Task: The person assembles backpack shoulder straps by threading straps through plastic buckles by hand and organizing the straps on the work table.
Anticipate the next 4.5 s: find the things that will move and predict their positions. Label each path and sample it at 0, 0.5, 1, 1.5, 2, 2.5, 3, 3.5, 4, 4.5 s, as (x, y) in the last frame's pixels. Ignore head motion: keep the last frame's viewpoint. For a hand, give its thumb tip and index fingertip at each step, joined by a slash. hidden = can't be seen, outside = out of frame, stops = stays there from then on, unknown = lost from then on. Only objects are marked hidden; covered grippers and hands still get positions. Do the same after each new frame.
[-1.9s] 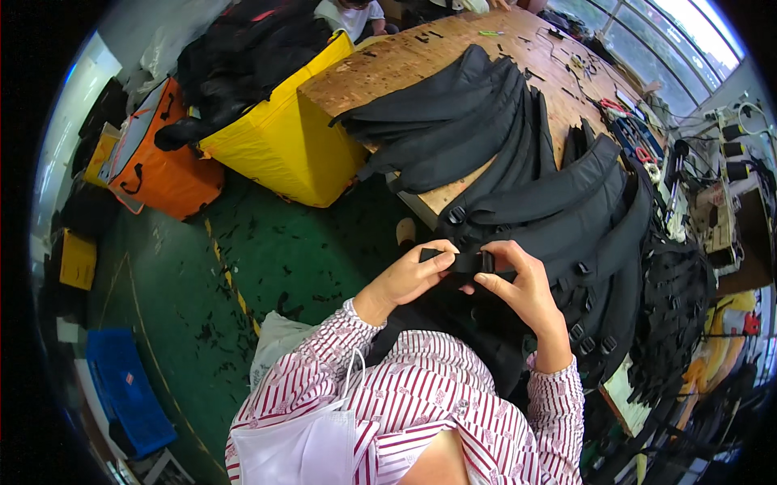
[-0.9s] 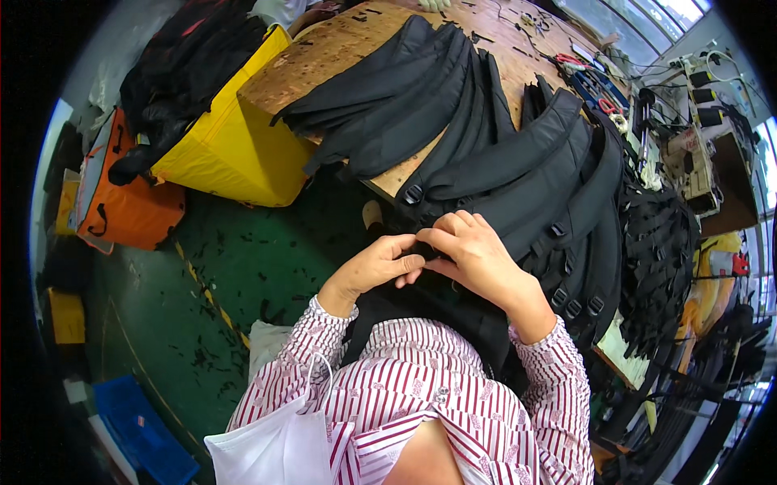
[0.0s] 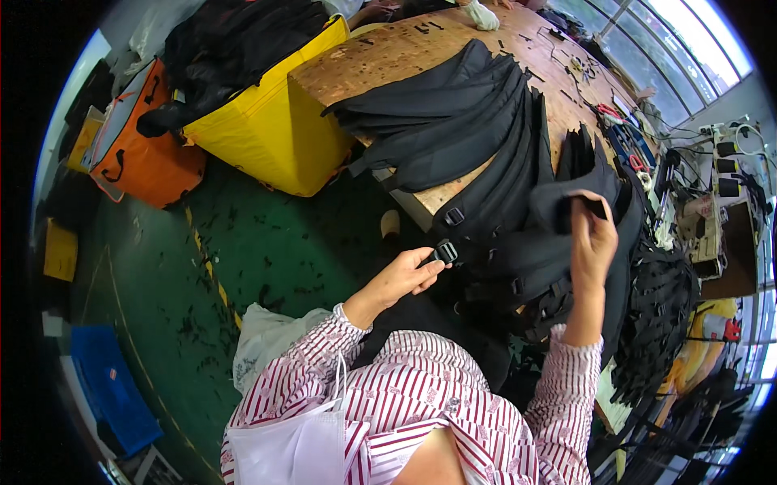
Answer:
black padded shoulder strap: (549, 209) (566, 218) (569, 220) (569, 214) (572, 212) (573, 210) (573, 211) (566, 215) (565, 211) (561, 211)
black webbing strap with plastic buckle: (446, 252) (450, 260) (454, 261) (463, 236) (473, 236) (484, 240) (486, 249) (479, 249) (479, 242) (481, 243)
left hand: (444, 259)/(447, 267) (450, 266)/(453, 272) (451, 266)/(457, 272) (462, 243)/(465, 244) (470, 241)/(472, 244) (480, 246)/(483, 252) (479, 249)/(483, 262) (480, 252)/(481, 263) (481, 245)/(477, 234) (483, 249)/(478, 240)
right hand: (575, 203)/(577, 194) (511, 279)/(502, 258) (495, 277)/(498, 271) (497, 235)/(497, 236) (505, 224)/(500, 226) (501, 228)/(497, 234) (498, 233)/(490, 240) (489, 233)/(486, 233) (500, 255)/(503, 247) (504, 250)/(507, 242)

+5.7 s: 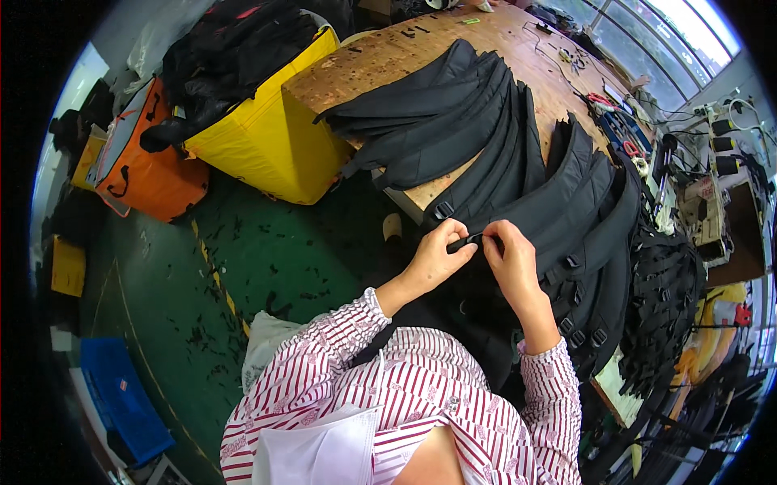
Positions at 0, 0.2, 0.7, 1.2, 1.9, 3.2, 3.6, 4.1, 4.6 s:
black padded shoulder strap: (549, 198) (553, 198) (547, 197) (547, 198) (544, 197) (528, 186) stops
bundle of black webbing straps with buckles: hidden hidden hidden hidden hidden hidden hidden (693, 285) (666, 270)
left hand: (474, 244)/(464, 232) (473, 241)/(466, 232) (470, 236)/(466, 229) (472, 242)/(466, 233) (470, 246)/(464, 233) (432, 219)/(433, 214) (415, 195)/(419, 193) (419, 193)/(422, 195) (403, 196)/(405, 200)
right hand: (488, 237)/(490, 231) (490, 237)/(493, 230) (491, 233)/(495, 228) (485, 240)/(488, 232) (482, 242)/(481, 231) (477, 248)/(486, 231) (575, 251)/(580, 244) (658, 259)/(655, 257) (686, 251)/(690, 265)

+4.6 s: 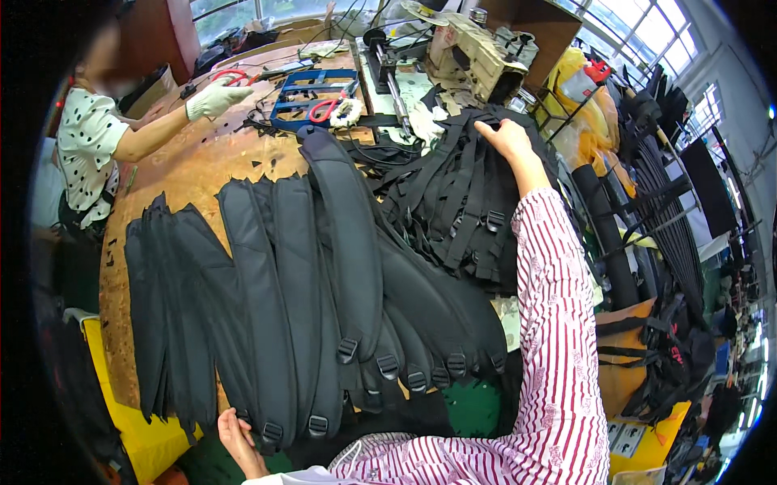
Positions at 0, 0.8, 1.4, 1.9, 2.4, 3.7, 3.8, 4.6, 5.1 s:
bundle of black webbing straps with buckles: (474, 164) (456, 159) (463, 151) (507, 118) (554, 47) outside outside outside outside
left hand: (227, 409)/(231, 406) (229, 416)/(234, 413) (234, 410)/(237, 406) (231, 403)/(235, 398) (228, 399)/(233, 395) (169, 462)/(166, 456) (166, 469)/(164, 465) (223, 474)/(211, 448) (248, 467)/(245, 449)
right hand: (475, 121)/(496, 122) (463, 132)/(478, 112) (478, 124)/(489, 95) (522, 76)/(549, 56) outside (299, 444)/(284, 380) (296, 444)/(279, 383) (256, 484)/(234, 467) (246, 452)/(228, 429)

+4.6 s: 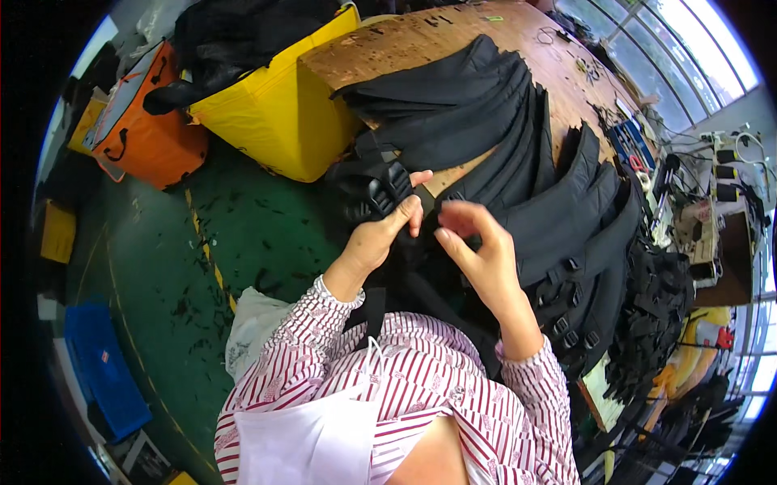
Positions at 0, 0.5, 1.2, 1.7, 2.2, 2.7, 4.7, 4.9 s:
bundle of black webbing straps with buckles: (391, 200) (416, 216) (382, 228) (377, 229) (367, 221) (374, 220) (423, 211) (414, 219)
stack of black padded shoulder straps: (459, 133) (459, 133) (459, 133) (459, 133) (455, 146) (462, 176) hidden (697, 255)
left hand: (417, 194)/(427, 175) (429, 221)/(441, 213) (400, 236)/(409, 226) (392, 229)/(393, 238) (383, 219)/(387, 232) (387, 218)/(390, 225) (449, 222)/(455, 209) (434, 222)/(440, 218)
right hand: (437, 235)/(446, 205) (468, 215)/(478, 191) (414, 246)/(408, 218) (447, 169)/(438, 131) (447, 176)/(427, 128) (454, 185)/(432, 150) unknown

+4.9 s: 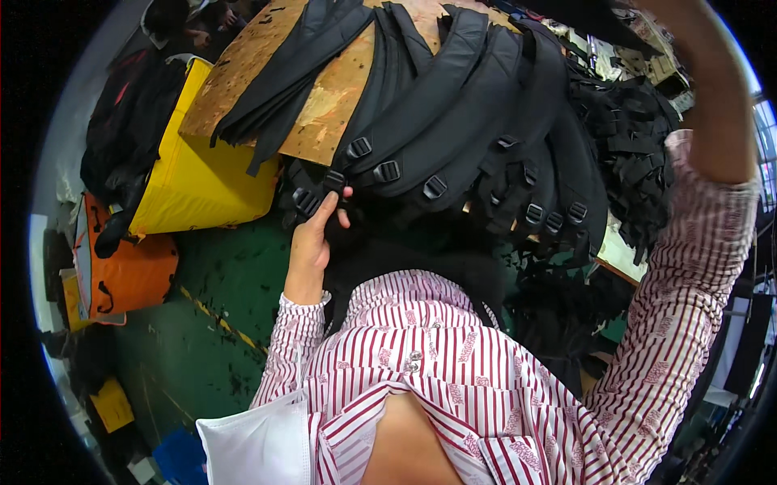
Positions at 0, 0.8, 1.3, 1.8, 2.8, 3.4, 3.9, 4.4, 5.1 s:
bundle of black webbing straps with buckles: (316, 200) (336, 213) (346, 219) (335, 225) (323, 192) (322, 198) (320, 164) (317, 185) (335, 175)
stack of black padded shoulder straps: (589, 18) (454, 136) (454, 136) (454, 136) hidden hidden hidden hidden hidden
black padded shoulder strap: hidden hidden hidden (453, 125) (445, 96) (466, 101) (476, 81) (486, 96) (441, 78)
left hand: (333, 191)/(342, 182) (357, 210)/(366, 209) (368, 217)/(376, 221) (361, 219)/(366, 228) (348, 191)/(356, 204) (352, 190)/(354, 193) (345, 157)/(351, 158) (344, 172)/(344, 173) (361, 167)/(371, 171)

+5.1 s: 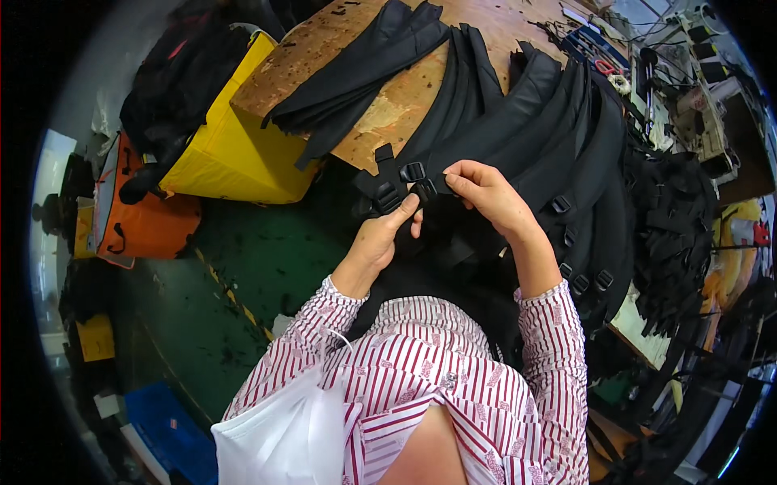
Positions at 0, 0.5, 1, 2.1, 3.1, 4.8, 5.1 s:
bundle of black webbing straps with buckles: (387, 194) (398, 191) (409, 192) (393, 209) (369, 186) (386, 241) (392, 243)
left hand: (415, 192)/(422, 198) (427, 191)/(435, 194) (436, 192)/(445, 198) (438, 201)/(430, 193) (403, 176)/(407, 174) (407, 249)/(412, 246) (415, 247)/(420, 243)
right hand: (446, 175)/(443, 182) (445, 188)/(446, 198) (454, 190)/(444, 185) (454, 191)/(458, 186) (451, 194)/(438, 167) (447, 256)/(440, 226) (483, 243)/(482, 223)

